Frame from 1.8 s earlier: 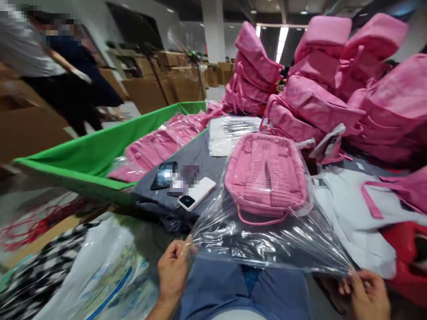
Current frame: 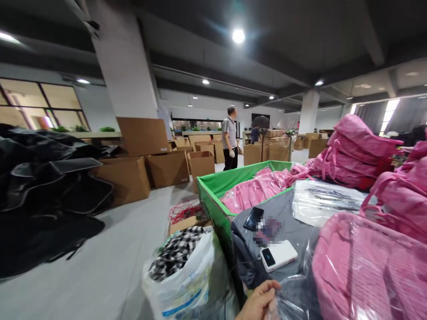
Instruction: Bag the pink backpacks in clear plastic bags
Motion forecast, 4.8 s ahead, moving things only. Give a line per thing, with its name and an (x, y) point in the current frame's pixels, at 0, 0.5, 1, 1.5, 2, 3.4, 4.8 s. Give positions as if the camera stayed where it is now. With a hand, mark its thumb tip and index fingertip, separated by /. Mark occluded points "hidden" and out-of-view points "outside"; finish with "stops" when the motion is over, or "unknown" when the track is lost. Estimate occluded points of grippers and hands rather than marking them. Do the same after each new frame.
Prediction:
pink backpack in a clear plastic bag: (370, 271) (396, 288) (391, 305) (401, 314) (403, 313) (379, 292) (393, 299)
left hand: (274, 291)/(277, 288) (273, 293)/(272, 309) (284, 275)/(283, 277) outside outside outside outside

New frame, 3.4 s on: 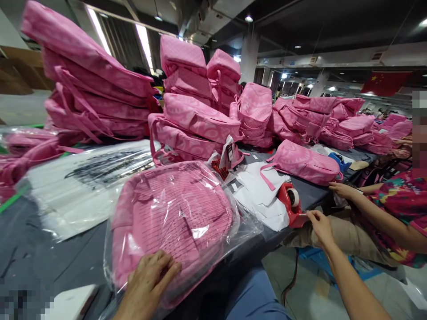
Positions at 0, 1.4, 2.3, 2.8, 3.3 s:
left hand: (181, 263)/(171, 279) (181, 271)/(177, 273) (141, 284)/(142, 287) unknown
right hand: (305, 213)/(307, 217) (206, 260)/(212, 243) unknown

